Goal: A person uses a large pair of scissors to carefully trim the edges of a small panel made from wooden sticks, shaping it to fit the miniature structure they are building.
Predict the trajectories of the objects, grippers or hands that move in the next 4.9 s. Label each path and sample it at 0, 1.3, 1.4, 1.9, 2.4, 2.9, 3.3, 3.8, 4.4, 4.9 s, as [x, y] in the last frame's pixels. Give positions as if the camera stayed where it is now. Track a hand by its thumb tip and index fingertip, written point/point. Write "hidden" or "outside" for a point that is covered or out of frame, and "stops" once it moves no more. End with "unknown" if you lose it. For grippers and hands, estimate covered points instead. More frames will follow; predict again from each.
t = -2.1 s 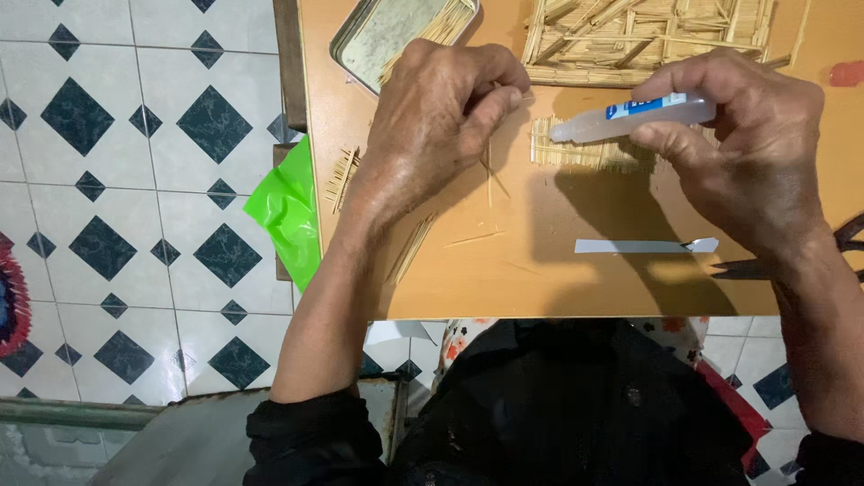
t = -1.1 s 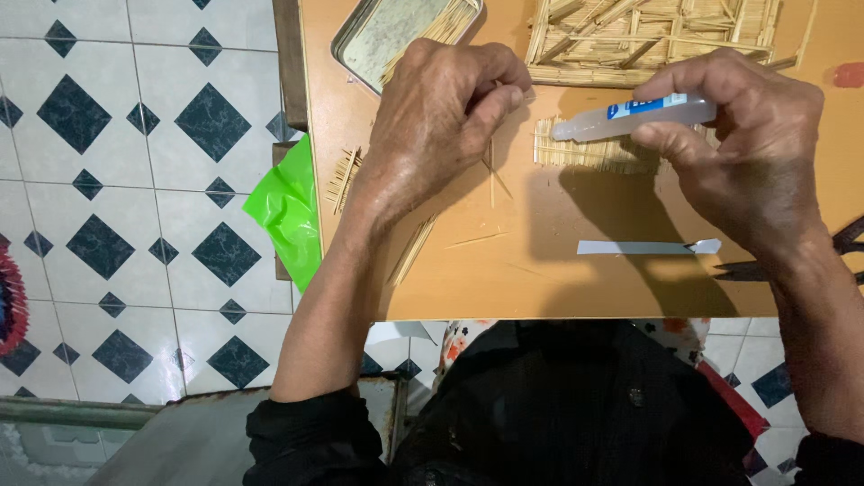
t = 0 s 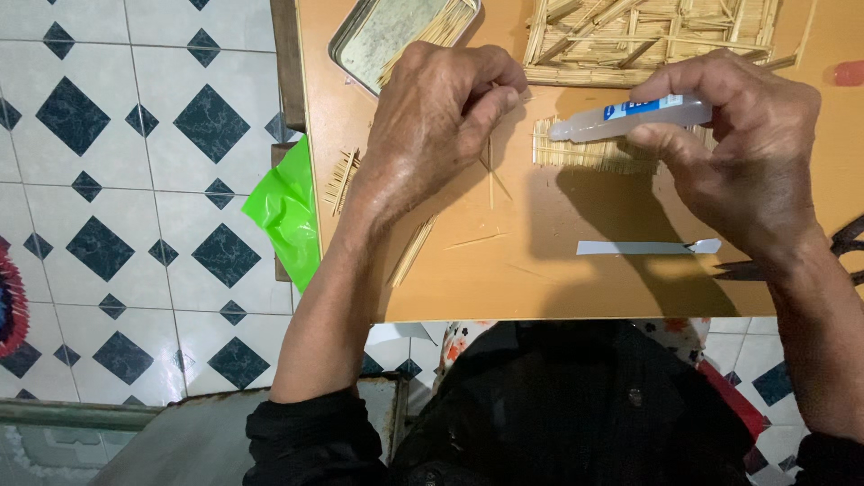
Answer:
small clear glue bottle with blue label: [630, 119] [649, 118] [652, 119] [644, 127] [676, 130] [725, 137] [697, 134] [689, 128] stops
left hand: [503, 96]/[512, 104] [510, 93]/[518, 104] [505, 93]/[517, 105] [506, 96]/[518, 104] [512, 97]/[518, 107] [599, 269]/[589, 264] [601, 246]/[604, 242] [601, 226]/[599, 220] [583, 247]/[602, 218] [576, 242]/[602, 218]
right hand: [624, 122]/[643, 100] [646, 126]/[669, 95] [647, 128]/[675, 95] [642, 137]/[662, 104] [684, 142]/[710, 107] [728, 148]/[753, 120] [695, 141]/[715, 114] [686, 127]/[703, 108] stops

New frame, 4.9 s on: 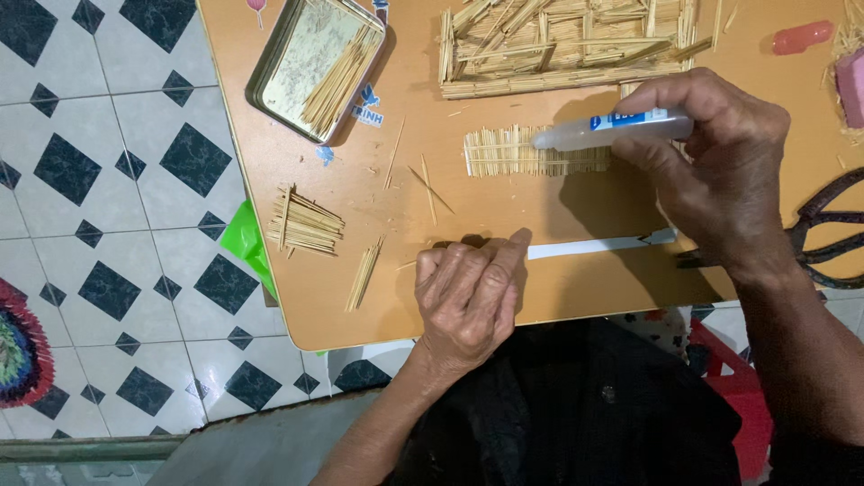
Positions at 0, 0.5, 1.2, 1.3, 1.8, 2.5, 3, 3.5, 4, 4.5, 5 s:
small clear glue bottle with blue label: [612, 131] [604, 131] [597, 132] [596, 131] [608, 130] [639, 133] [679, 136] [641, 131] stops
left hand: [500, 260]/[523, 233] [504, 247]/[521, 233] [506, 245]/[518, 232] [509, 248]/[518, 234] [511, 251]/[518, 235] [514, 243]/[519, 237] [505, 258]/[528, 237] [506, 257]/[527, 234] [502, 256]/[526, 233] [505, 251]/[525, 233] [506, 247]/[524, 233]
right hand: [609, 128]/[624, 109] [596, 132]/[614, 111] [603, 126]/[610, 109] [600, 129]/[610, 109] [600, 129]/[621, 107] [641, 133]/[657, 113] [684, 142]/[705, 114] [643, 135]/[657, 112] [640, 134]/[652, 114] [640, 134]/[656, 110] [643, 134]/[659, 112]

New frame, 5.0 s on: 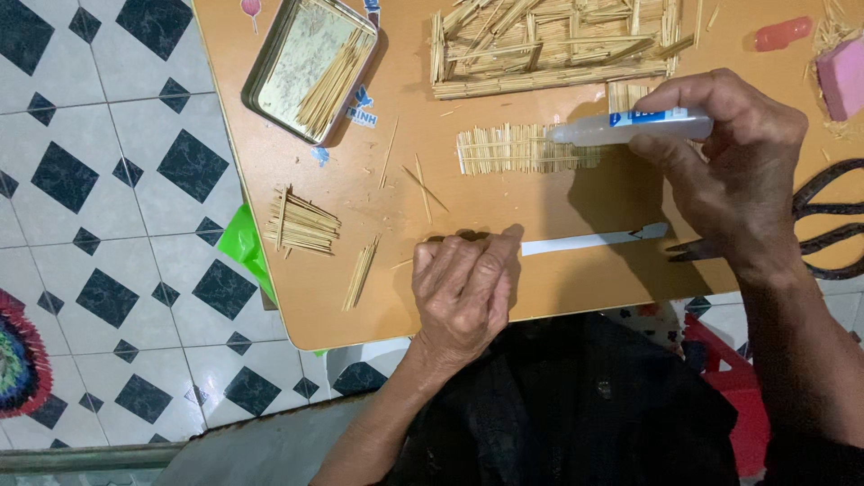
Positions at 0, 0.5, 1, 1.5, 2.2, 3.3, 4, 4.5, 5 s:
small clear glue bottle with blue label: [629, 128] [635, 130] [635, 129] [639, 130] [652, 132] [672, 135] [673, 136] [680, 136] [686, 127]
left hand: [498, 242]/[516, 228] [507, 241]/[517, 229] [501, 237]/[514, 228] [505, 239]/[515, 229] [503, 239]/[521, 231] [513, 245]/[527, 228] stops
right hand: [629, 130]/[644, 108] [636, 128]/[651, 111] [635, 126]/[650, 111] [639, 127]/[655, 110] [656, 139]/[673, 110] [682, 139]/[694, 118] [680, 133]/[699, 115] [688, 138]/[701, 121] [692, 127]/[713, 104]

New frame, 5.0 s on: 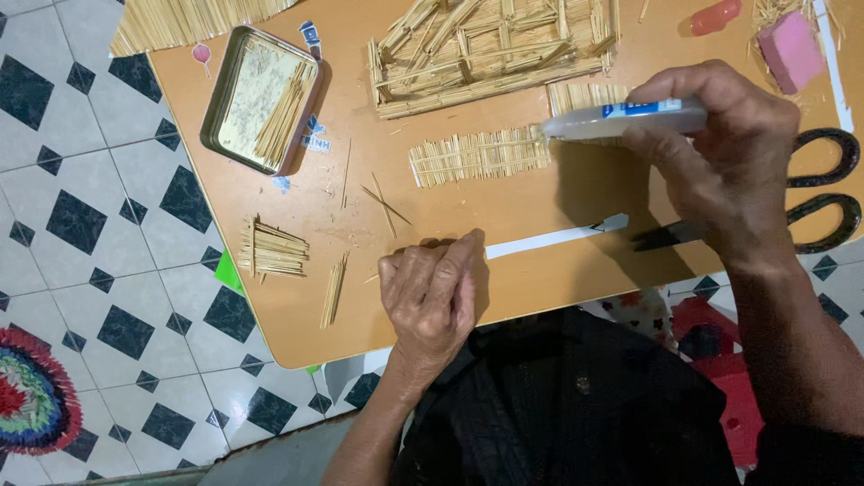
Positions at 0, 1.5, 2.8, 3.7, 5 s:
small clear glue bottle with blue label: [622, 120] [331, 263] [343, 231] stops
thin wooden toothpick: [387, 207] [389, 208] hidden hidden [532, 135]
left hand: [466, 248]/[472, 235] [349, 269]/[323, 260] [408, 310]/[358, 328] [502, 212]/[500, 180] [497, 206]/[497, 174]
right hand: [624, 121]/[640, 97] [425, 236]/[422, 235] [596, 145]/[600, 134] [550, 118]/[538, 127] [580, 104]/[562, 105]

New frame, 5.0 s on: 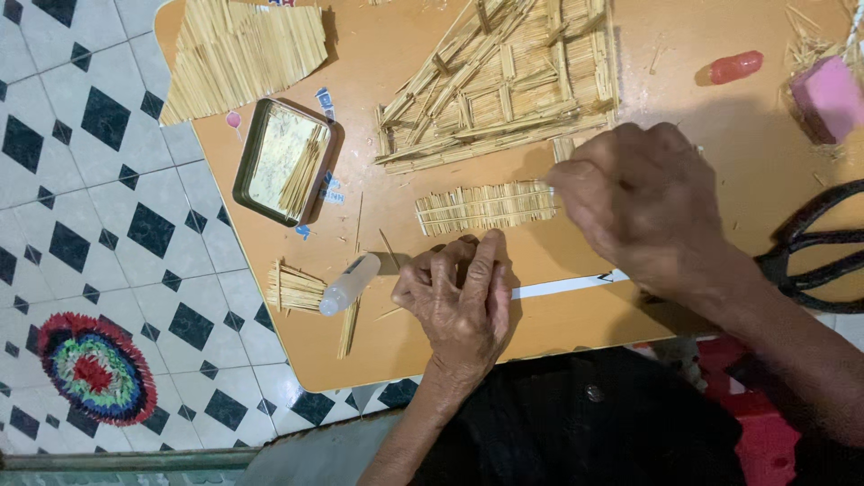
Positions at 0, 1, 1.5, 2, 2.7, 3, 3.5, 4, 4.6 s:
thin wooden toothpick: [540, 182] [558, 199] [567, 192] [569, 189] [508, 278] [479, 321] [427, 398] [331, 375] [341, 358]
left hand: [495, 263]/[494, 233] [505, 257]/[505, 231] [506, 263]/[505, 231] [507, 260]/[504, 231] [504, 264]/[506, 235] [520, 299]/[512, 273] [416, 395]/[423, 382] [348, 380]/[353, 369] [363, 368]/[361, 357]
right hand: [583, 162]/[559, 168] [588, 187]/[585, 196] [601, 174]/[595, 190] [596, 178]/[590, 182] [567, 179]/[554, 185] [565, 233]/[577, 236] [422, 410]/[432, 400] [357, 304]/[358, 244] [343, 311]/[336, 299]

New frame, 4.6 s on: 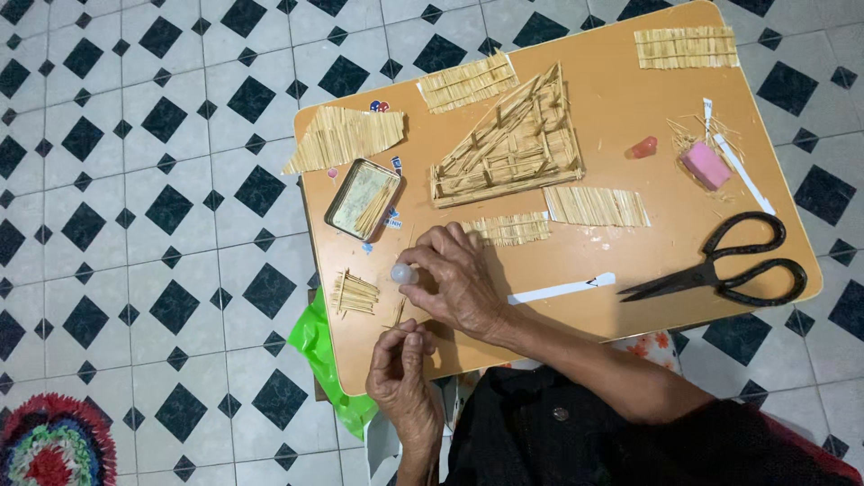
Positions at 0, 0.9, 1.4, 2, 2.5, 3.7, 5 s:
small clear glue bottle with blue label: [405, 274] [569, 240] [574, 227] [548, 215] [542, 212] [540, 207] [551, 206]
thin wooden toothpick: [396, 328] [490, 291] [487, 282] [477, 275] [482, 272] [491, 276] [490, 276]
left hand: [412, 336]/[410, 330] [474, 300]/[474, 289] [472, 292]/[476, 281] [471, 283]/[469, 271] [474, 284]/[471, 271] [477, 289]/[477, 280] [476, 290]/[475, 281]
right hand: [405, 282]/[404, 267] [565, 250]/[564, 217] [572, 239]/[572, 206] [564, 210]/[554, 196] [562, 200]/[547, 184] [560, 175]/[545, 180] [564, 186]/[555, 187]

